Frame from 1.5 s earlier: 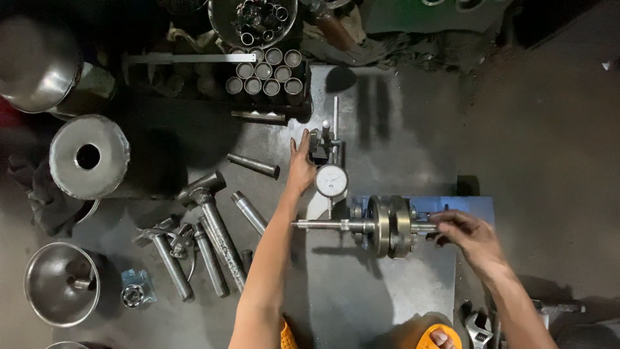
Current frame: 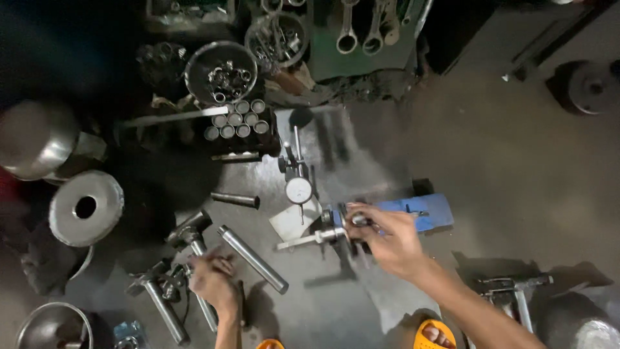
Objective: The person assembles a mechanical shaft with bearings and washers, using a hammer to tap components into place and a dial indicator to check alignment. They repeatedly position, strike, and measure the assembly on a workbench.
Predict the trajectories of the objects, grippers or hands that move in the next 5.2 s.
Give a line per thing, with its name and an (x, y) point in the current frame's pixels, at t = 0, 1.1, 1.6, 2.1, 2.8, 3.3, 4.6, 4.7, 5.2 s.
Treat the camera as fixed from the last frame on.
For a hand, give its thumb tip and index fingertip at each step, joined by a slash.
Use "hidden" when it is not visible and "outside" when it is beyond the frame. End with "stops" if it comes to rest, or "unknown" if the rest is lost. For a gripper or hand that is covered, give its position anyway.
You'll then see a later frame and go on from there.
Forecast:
steel crankshaft with connecting rod: (351, 231) (358, 257) (352, 248) (342, 249) (354, 258) stops
left hand: (214, 257)/(225, 252) (315, 270)/(317, 261) (315, 258)/(315, 253) (322, 270)/(314, 254) (331, 276)/(322, 255) (334, 277)/(326, 256) (333, 279)/(328, 260) stops
right hand: (362, 224)/(352, 218) (401, 264)/(397, 241) (393, 249)/(389, 237) (412, 235)/(414, 241) (426, 252)/(426, 252) (431, 266)/(428, 248) (431, 255)/(433, 257) (431, 258)/(433, 255) (433, 250)/(438, 258)

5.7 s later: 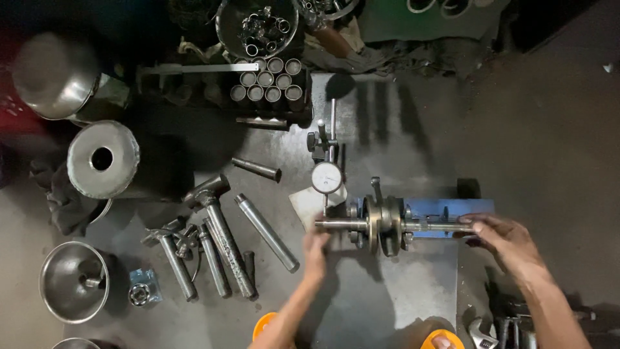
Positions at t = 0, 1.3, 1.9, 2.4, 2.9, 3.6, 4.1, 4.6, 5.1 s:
steel crankshaft with connecting rod: (384, 225) (397, 240) (396, 243) (395, 244) stops
left hand: (327, 230)/(325, 214) (315, 163)/(313, 128) stops
right hand: (470, 233)/(470, 223) (481, 237)/(487, 241) (482, 244)/(489, 244) (481, 251)/(483, 240) (489, 242)/(497, 245) (494, 241)/(507, 254) (479, 243)/(480, 235) (482, 249)/(484, 241) (492, 244)/(493, 247)

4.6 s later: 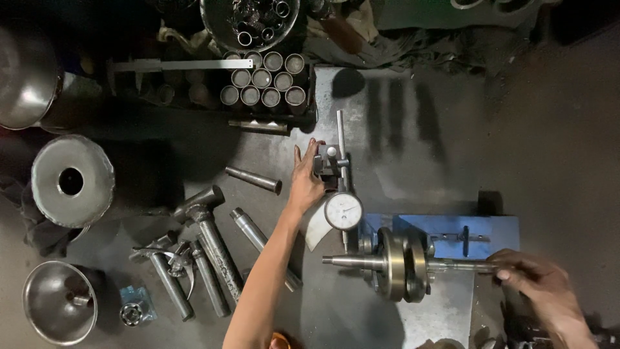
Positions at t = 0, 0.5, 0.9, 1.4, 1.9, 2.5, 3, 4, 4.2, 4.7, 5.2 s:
steel crankshaft with connecting rod: (403, 264) (403, 263) (397, 251) (393, 239) (389, 255) (397, 274) outside outside outside outside outside
ball bearing: (132, 313) (132, 313) (132, 313) (132, 313) (132, 313) (132, 313) (132, 313) (128, 316) (115, 331) outside outside
left hand: (325, 178)/(317, 140) (321, 176)/(316, 141) (329, 189)/(305, 148) (345, 251)/(340, 238) (343, 261)/(340, 244) outside outside outside outside outside outside
right hand: (499, 275)/(500, 264) (507, 267)/(508, 267) (494, 262)/(496, 250) (435, 248)/(445, 212) (391, 244)/(386, 223) (424, 260)/(421, 247) unknown

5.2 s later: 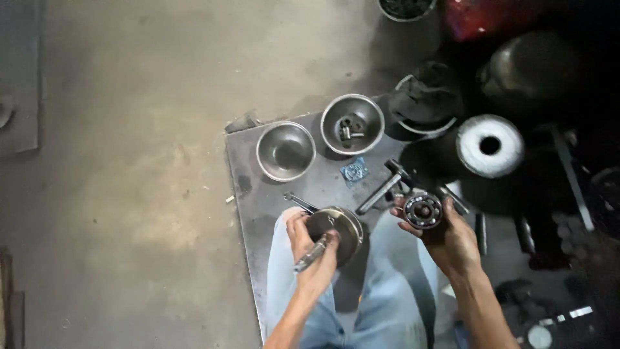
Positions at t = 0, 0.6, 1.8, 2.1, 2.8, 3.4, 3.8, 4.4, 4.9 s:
steel crankshaft with connecting rod: (332, 236) (346, 275) (354, 282) stops
ball bearing: (422, 210) (423, 256) (367, 335) (346, 301) (353, 286) stops
long steel driver tube: (481, 235) (481, 235) (481, 235) (481, 235) (445, 263) (469, 252) (387, 244) (306, 236) (253, 231)
small steel hammer: (383, 188) (383, 188) (383, 188) (383, 188) (383, 188) (398, 188) (406, 187) (416, 191) outside
left hand: (335, 231)/(312, 220) (358, 275)/(327, 252) outside/(364, 339) (361, 341)/(328, 296) (365, 323)/(339, 261) (444, 236)/(453, 199) unknown
right hand: (452, 196)/(412, 195) (453, 251)/(413, 242) (386, 308)/(374, 326) (418, 291)/(400, 300) (433, 270)/(445, 280) (543, 251)/(519, 228) (380, 198)/(386, 211) (410, 210)/(406, 214) (416, 269)/(422, 252)

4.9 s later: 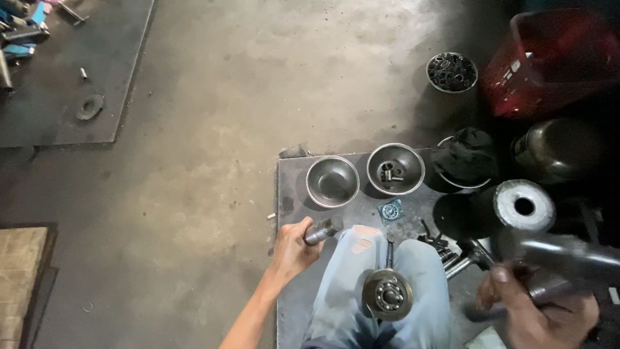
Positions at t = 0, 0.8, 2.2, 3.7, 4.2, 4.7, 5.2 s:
long steel driver tube: (318, 233) (424, 264) (426, 285) (423, 293) (424, 289) (405, 289) (366, 296)
small steel hammer: (552, 276) (530, 339) (527, 322) (534, 338) outside (579, 335) (482, 302)
left hand: (322, 237)/(311, 233) (469, 272)/(448, 277) (429, 289)/(425, 279) (423, 301)/(432, 284) (424, 302)/(435, 280) (425, 295)/(422, 285) (409, 321)/(402, 293)
right hand: (478, 269)/(483, 256) (507, 341)/(514, 339) outside/(525, 327) outside outside/(524, 344) (534, 338)/(532, 326) (467, 300)/(478, 308)

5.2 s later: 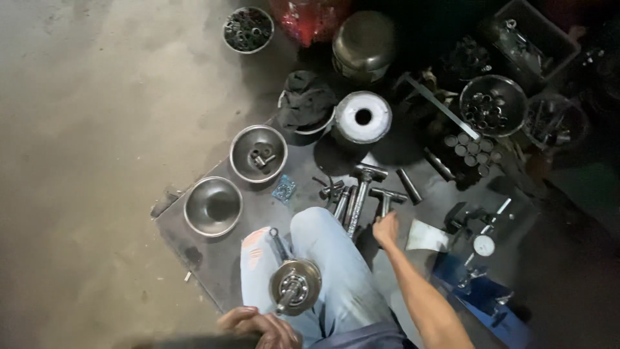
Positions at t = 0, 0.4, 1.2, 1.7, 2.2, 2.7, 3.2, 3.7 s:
steel crankshaft with connecting rod: (295, 286) (295, 286) (296, 274) (147, 285) hidden hidden hidden hidden
ball bearing: (294, 288) (294, 288) (292, 277) (110, 274) hidden hidden hidden hidden
long steel driver tube: (228, 341) (399, 207) (364, 225) hidden hidden hidden hidden hidden
left hand: (279, 327)/(261, 306) (323, 314)/(319, 297) (293, 264)/(276, 256) (37, 263)/(120, 240) unknown
right hand: (376, 215)/(388, 213) (384, 217)/(384, 213) (374, 222)/(383, 227) (213, 337)/(186, 258) outside outside outside unknown

